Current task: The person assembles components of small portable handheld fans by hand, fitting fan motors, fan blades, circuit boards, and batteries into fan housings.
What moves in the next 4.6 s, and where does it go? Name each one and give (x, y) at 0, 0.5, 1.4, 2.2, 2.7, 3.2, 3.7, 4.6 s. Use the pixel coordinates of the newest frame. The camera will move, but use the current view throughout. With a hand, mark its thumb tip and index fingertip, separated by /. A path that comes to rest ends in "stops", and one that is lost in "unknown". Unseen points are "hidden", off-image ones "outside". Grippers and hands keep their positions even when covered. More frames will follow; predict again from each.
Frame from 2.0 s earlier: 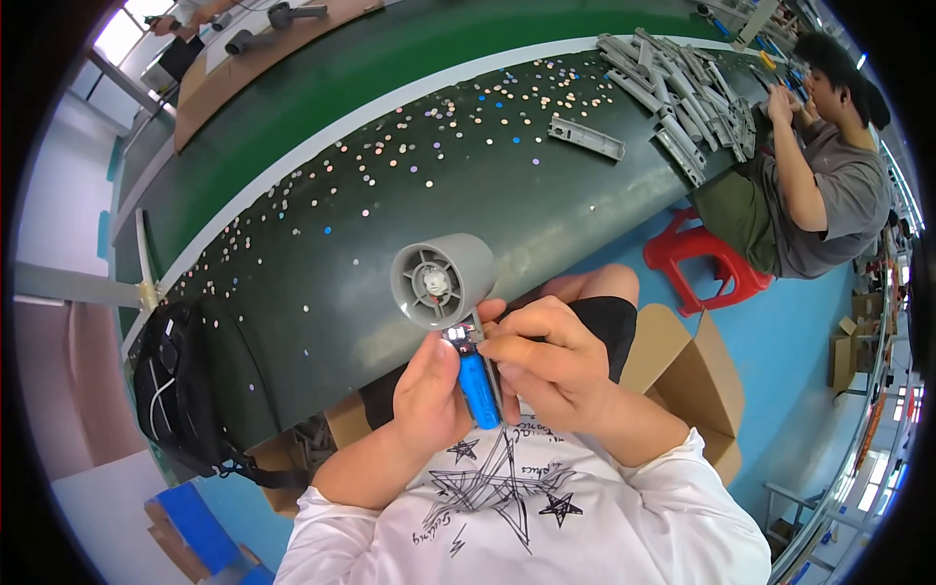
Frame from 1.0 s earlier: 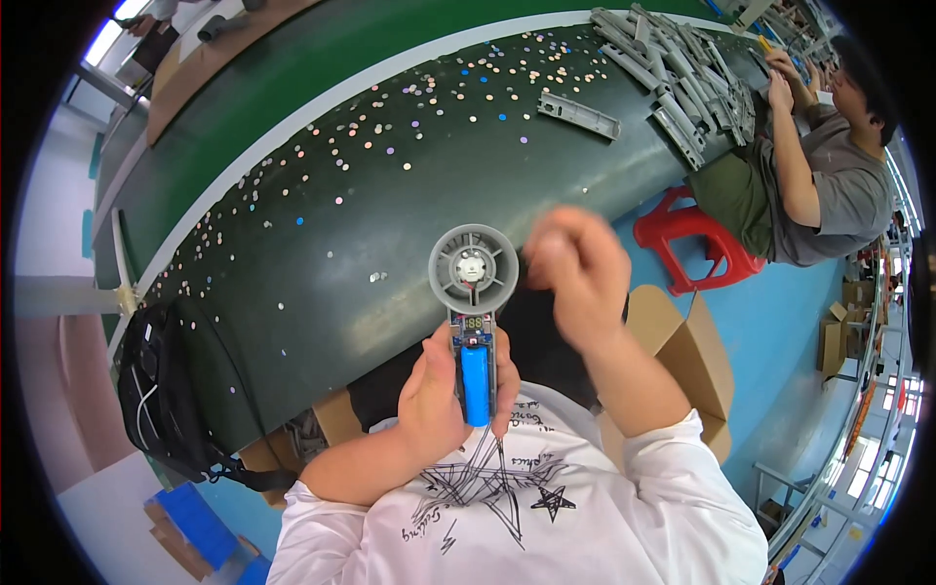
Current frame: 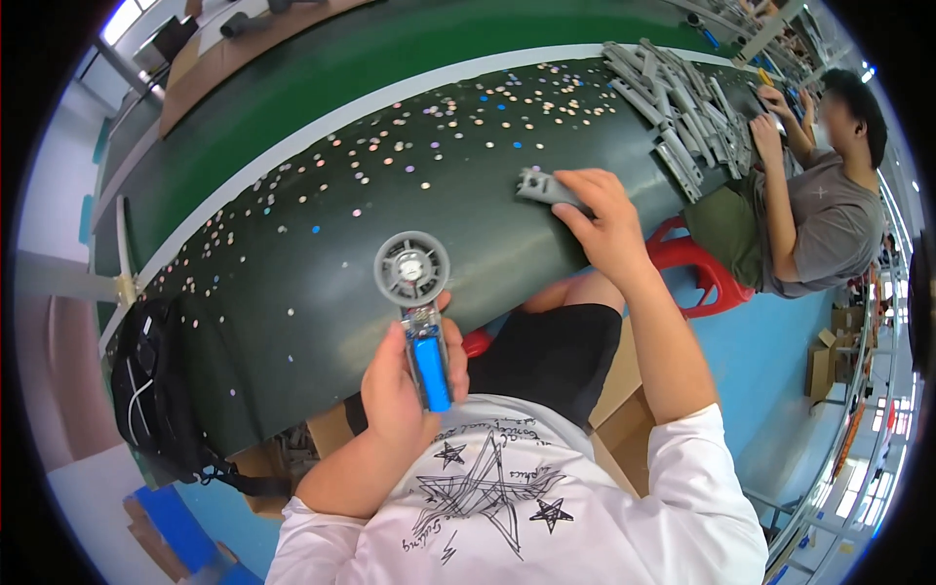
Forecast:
gray fan body with blue battery: (420, 312) (423, 299) (429, 307) (408, 311) (422, 343) (427, 337) (451, 333) (476, 314)
gray plastic handle cover: (556, 190) (471, 329) (467, 339) (462, 342) (483, 367) (485, 358) (497, 359) (521, 353)
left hand: (390, 320)/(448, 296) (406, 322)/(436, 277) (422, 332)/(440, 281) (423, 337)/(456, 284) (468, 386)/(340, 285) (465, 374)/(353, 291) (483, 374)/(397, 277) (495, 370)/(411, 235)
right hand: (561, 212)/(561, 177) (472, 353)/(480, 308) (469, 356)/(479, 316) (488, 386)/(493, 323) (501, 398)/(514, 346) (497, 393)/(511, 349) (495, 388)/(510, 346) (534, 349)/(499, 356)

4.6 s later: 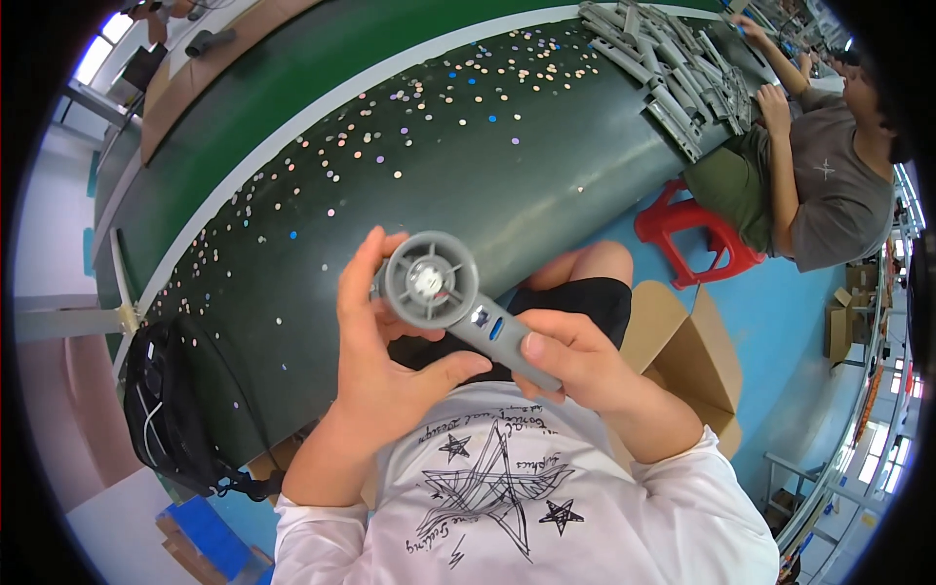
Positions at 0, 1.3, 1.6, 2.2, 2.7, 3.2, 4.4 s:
gray fan body with blue battery: (458, 306) (394, 279) (409, 290) (374, 308) (374, 326) (383, 329) (386, 341)
gray plastic handle cover: (510, 344) (605, 101) stops
gray plastic handle cover: hidden (645, 121) (532, 198) (439, 167) (464, 309) (458, 330) (463, 339)
left hand: (484, 364)/(377, 231) (395, 296)/(339, 234) (409, 312)/(349, 245) (376, 336)/(318, 267) (380, 363)/(313, 274) (405, 373)/(320, 276) (416, 387)/(313, 288)
right hand: (524, 339)/(490, 346) (649, 153)/(656, 131) (560, 196)/(526, 187) (456, 195)/(454, 151) (512, 336)/(477, 297) (503, 356)/(460, 324) (505, 367)/(475, 333)

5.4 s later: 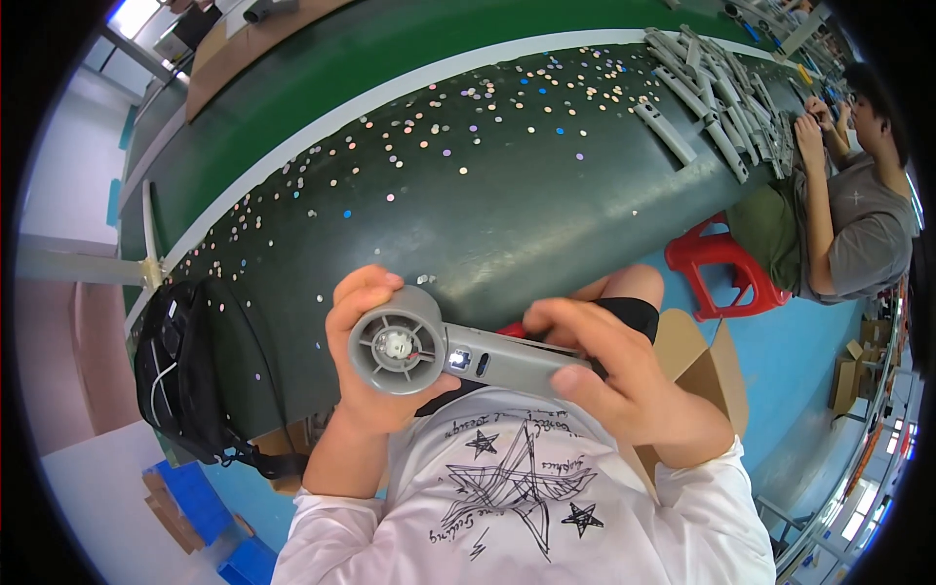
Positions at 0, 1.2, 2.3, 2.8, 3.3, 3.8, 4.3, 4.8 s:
gray fan body with blue battery: (439, 348) (480, 319) (500, 306) (524, 307) (503, 295) (511, 307) (499, 340) (460, 353)
gray plastic handle cover: (515, 367) (529, 352) (541, 351) (565, 364) (548, 345) (549, 349) (538, 373) (521, 385)
left hand: (467, 385)/(383, 285) (514, 364)/(415, 259) (526, 371)/(436, 227) (513, 343)/(481, 228) (484, 310)/(457, 220) (513, 346)/(445, 216) (531, 361)/(455, 255) (501, 404)/(370, 299)
right hand: (548, 387)/(539, 322) (526, 376)/(533, 342) (557, 337)/(521, 350) (580, 325)/(532, 393) (573, 348)/(520, 346) (553, 367)/(518, 353) (544, 378)/(520, 362) (520, 418)/(534, 340)

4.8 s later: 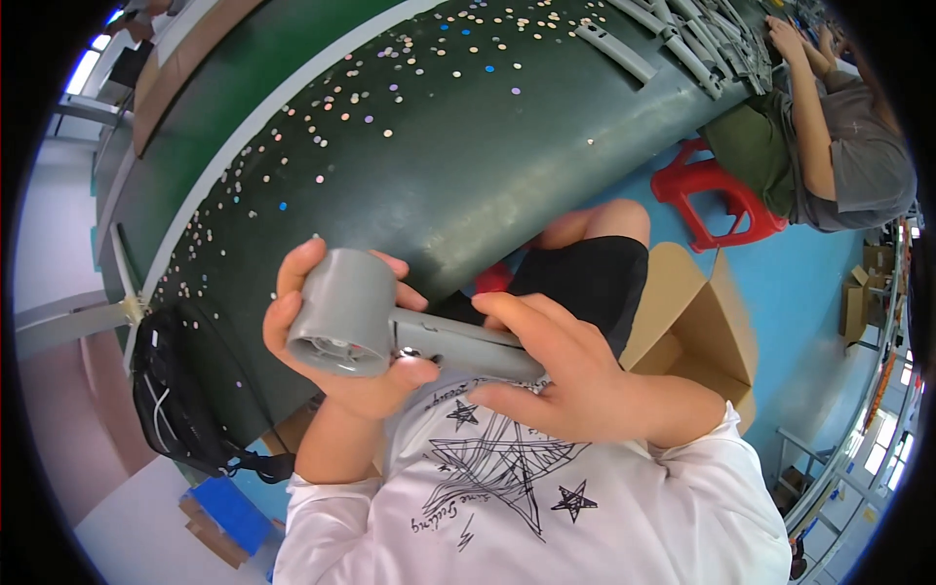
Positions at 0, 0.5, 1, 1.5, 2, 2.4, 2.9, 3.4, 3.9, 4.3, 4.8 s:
gray fan body with blue battery: (392, 331) (379, 347) (384, 343) (358, 342) (348, 360) (370, 346) (442, 90) (579, 23) (564, 26) stops
gray plastic handle cover: (467, 355) (453, 385) (462, 378) (443, 378) (422, 407) (452, 369) (497, 114) (619, 49) (593, 47) stops
left hand: (450, 379)/(278, 294) (437, 409)/(241, 293) (456, 400)/(284, 295) (434, 386)/(250, 290) (357, 345)/(286, 291) (417, 343)/(305, 292) (293, 325)/(311, 319) (305, 325)/(324, 327) stops
right hand: (479, 390)/(479, 302) (501, 422)/(489, 346) (513, 404)/(524, 345) (514, 403)/(512, 335) (521, 430)/(527, 357) (521, 387)/(513, 331) (512, 134)/(512, 108) (638, 57)/(650, 43) (602, 41)/(592, 22) (599, 44)/(592, 26) (601, 44)/(587, 17)

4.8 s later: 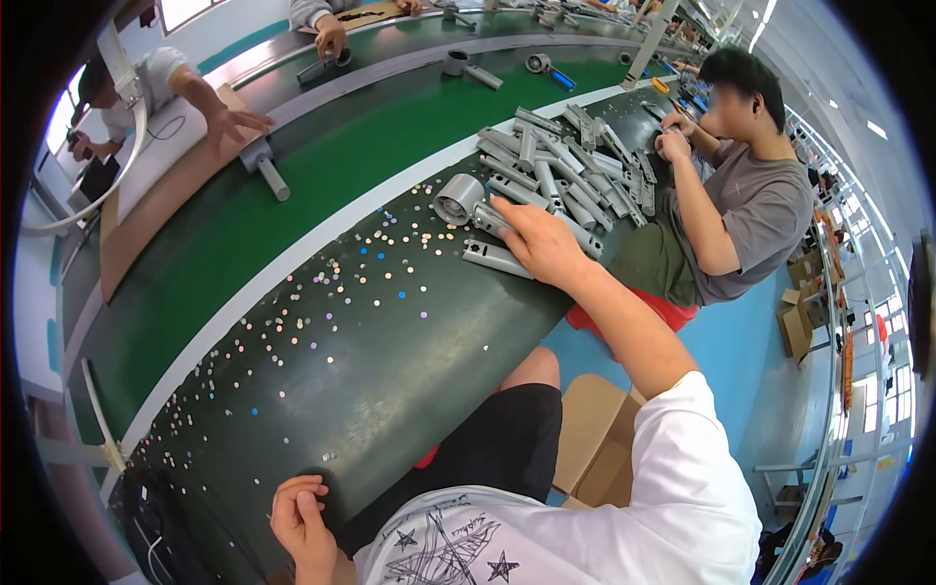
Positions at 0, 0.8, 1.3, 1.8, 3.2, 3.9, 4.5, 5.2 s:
gray fan body with blue battery: (474, 209) (470, 213) (467, 215) (476, 260) (437, 220) (422, 237) stops
gray plastic handle cover: (496, 224) (492, 226) (490, 229) (509, 279) (462, 234) (456, 255) stops
gray fan body with blue battery: (550, 70) (550, 70) (550, 70) (526, 69) (342, 478) (326, 492) (283, 545) (307, 543)
gray plastic handle cover: hidden hidden hidden hidden hidden (563, 250) (384, 351) (384, 351)
left hand: (301, 490)/(314, 492) (301, 492)/(314, 494) (300, 489)/(313, 491) (296, 467)/(306, 468) (326, 460)/(333, 433) (315, 456)/(350, 424) (323, 485)/(353, 450) (351, 486)/(382, 462)
right hand: (506, 232)/(493, 209) (504, 236)/(493, 221) (506, 227)/(495, 208) (546, 92)/(561, 76) (455, 274)/(453, 247) (567, 275)/(574, 253) (383, 460)/(377, 441) (382, 470)/(379, 460)

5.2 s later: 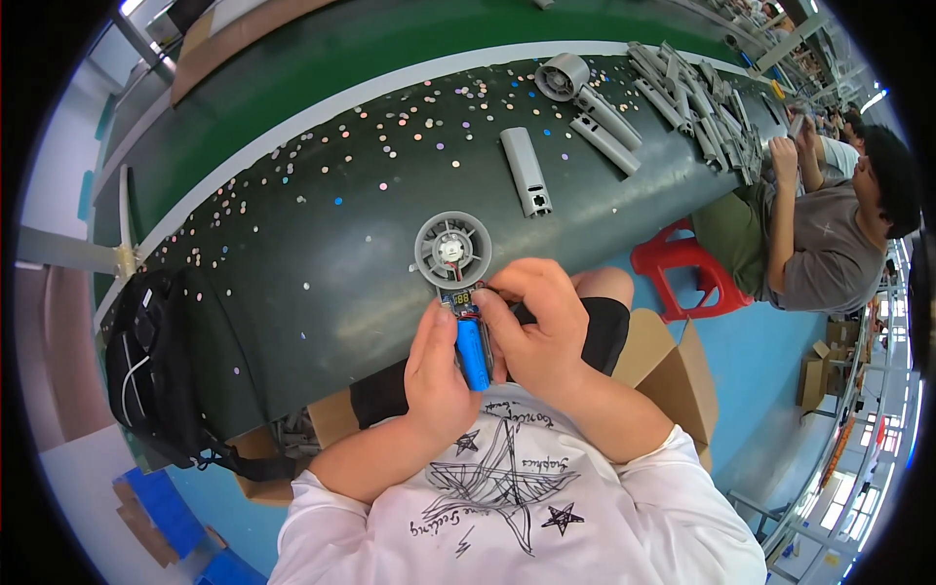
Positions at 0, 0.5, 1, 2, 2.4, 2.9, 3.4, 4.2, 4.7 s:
gray fan body with blue battery: (461, 297) (471, 310) (480, 308) (485, 300) (501, 292) (483, 296) (437, 270) (422, 257) (419, 256)
gray plastic handle cover: (525, 171) (525, 171) (525, 171) (525, 171) (525, 171) (525, 171) (526, 175) (479, 293) (476, 296)
left hand: (437, 310)/(481, 291) (442, 321)/(480, 315) (448, 318)/(489, 310) (453, 315)/(496, 315) (484, 326)/(499, 303) (442, 310)/(475, 289) (395, 289)/(436, 258) (404, 283)/(428, 239) (424, 290)/(438, 244)
right hand: (481, 298)/(487, 282) (493, 331)/(480, 307) (503, 352)/(495, 308) (506, 342)/(490, 308) (516, 343)/(506, 300) (649, 116)/(654, 106) (540, 182)/(505, 161) (487, 323)/(493, 281) (484, 322)/(492, 287)

